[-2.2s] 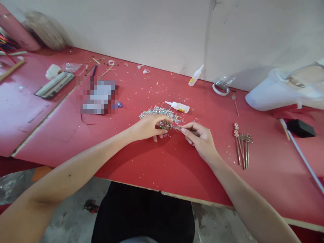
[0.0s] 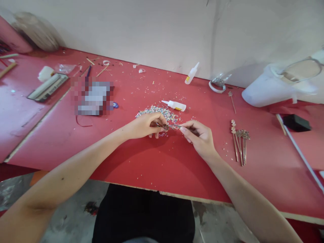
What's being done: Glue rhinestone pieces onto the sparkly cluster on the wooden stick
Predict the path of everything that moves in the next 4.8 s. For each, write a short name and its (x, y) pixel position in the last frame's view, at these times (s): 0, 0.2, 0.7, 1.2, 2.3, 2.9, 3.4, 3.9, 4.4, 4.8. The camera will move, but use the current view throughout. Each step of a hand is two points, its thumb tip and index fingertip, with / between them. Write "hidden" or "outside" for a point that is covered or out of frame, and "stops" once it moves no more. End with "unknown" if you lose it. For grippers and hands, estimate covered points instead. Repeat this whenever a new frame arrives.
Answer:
thin stick with sparkly cluster: (165, 127) (165, 129) (165, 130) (165, 135) (162, 137) stops
metal tweezers: (181, 126) (181, 127) (181, 127) (179, 129) (176, 133) stops
left hand: (164, 129)/(164, 126) (164, 131)/(166, 127) (164, 131)/(163, 130) (162, 134)/(161, 138) (161, 136)/(160, 141) (158, 135)/(166, 134) stops
right hand: (181, 128)/(181, 129) (181, 128)/(181, 130) (181, 129)/(181, 130) (178, 131)/(178, 133) (174, 134)/(174, 136) (176, 134)/(176, 136) stops

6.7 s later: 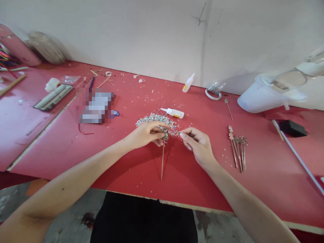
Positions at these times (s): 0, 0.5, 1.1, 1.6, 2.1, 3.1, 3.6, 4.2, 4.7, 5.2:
left hand: (165, 135)/(170, 129) (168, 135)/(168, 129) (169, 139)/(166, 131) (170, 140)/(164, 132) (170, 140)/(164, 132) (169, 139)/(164, 132) (169, 139)/(164, 132) (166, 133)/(172, 130) (163, 135)/(166, 131) (160, 136)/(166, 132)
right hand: (182, 133)/(181, 136) (181, 134)/(181, 137) (179, 137)/(179, 139) (178, 139)/(176, 139) (178, 139)/(177, 140) (178, 138)/(177, 141) (178, 139)/(178, 140) (181, 135)/(181, 137) (179, 137)/(179, 140) (178, 139)/(178, 142)

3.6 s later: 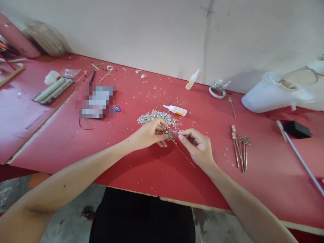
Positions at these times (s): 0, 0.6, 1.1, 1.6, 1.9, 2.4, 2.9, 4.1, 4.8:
thin stick with sparkly cluster: (171, 137) (165, 134) (167, 133) (166, 133) (166, 135) (166, 134) (165, 134) (166, 139) (166, 127)
left hand: (171, 137)/(166, 129) (168, 131)/(174, 127) (165, 132)/(168, 129) (162, 133)/(167, 130) (162, 134)/(168, 131) (162, 133)/(169, 130) (167, 132)/(172, 129) (162, 139)/(170, 137) (160, 127)/(164, 124)

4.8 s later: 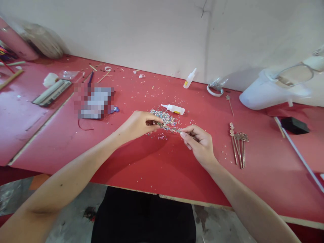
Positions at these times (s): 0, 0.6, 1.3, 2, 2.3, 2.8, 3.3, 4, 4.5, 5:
thin stick with sparkly cluster: (165, 126) (167, 122) (167, 128) (167, 128) (166, 128) (157, 118) (159, 118) (161, 121) stops
metal tweezers: (182, 132) (182, 131) (179, 133) (179, 134) (179, 134) (175, 139) stops
left hand: (159, 126)/(163, 123) (163, 126)/(165, 117) (170, 136)/(173, 127) (171, 137)/(172, 128) (171, 136)/(171, 127) (161, 124)/(162, 116) (159, 125)/(161, 116) (161, 129)/(164, 121) stops
right hand: (182, 132)/(181, 135) (182, 132)/(181, 134) (178, 134)/(179, 137) (178, 136)/(178, 138) (179, 135)/(179, 138) (174, 140)/(174, 143) stops

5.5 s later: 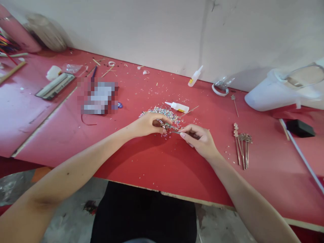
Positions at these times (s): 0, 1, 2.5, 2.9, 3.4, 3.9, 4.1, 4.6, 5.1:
thin stick with sparkly cluster: (168, 126) (170, 131) (161, 118) (161, 118) (162, 119) (164, 119) (166, 120) (168, 123) (168, 124)
metal tweezers: (182, 133) (181, 135) (185, 132) (184, 130) (179, 129) (178, 124) (177, 119) (177, 123) (177, 125)
left hand: (167, 132)/(172, 125) (167, 137)/(175, 131) (159, 119)/(164, 114) (159, 120)/(165, 115) (160, 121)/(165, 116) (161, 120)/(165, 120) (165, 122)/(166, 121) (166, 125)/(167, 127) (166, 126)/(165, 128)
right hand: (180, 133)/(181, 135) (178, 134)/(180, 138) (185, 134)/(184, 133) (182, 134)/(182, 133) (176, 132)/(178, 134) (172, 127)/(175, 130) (170, 118)/(172, 123) (167, 123)/(169, 127) (168, 125)/(168, 127)

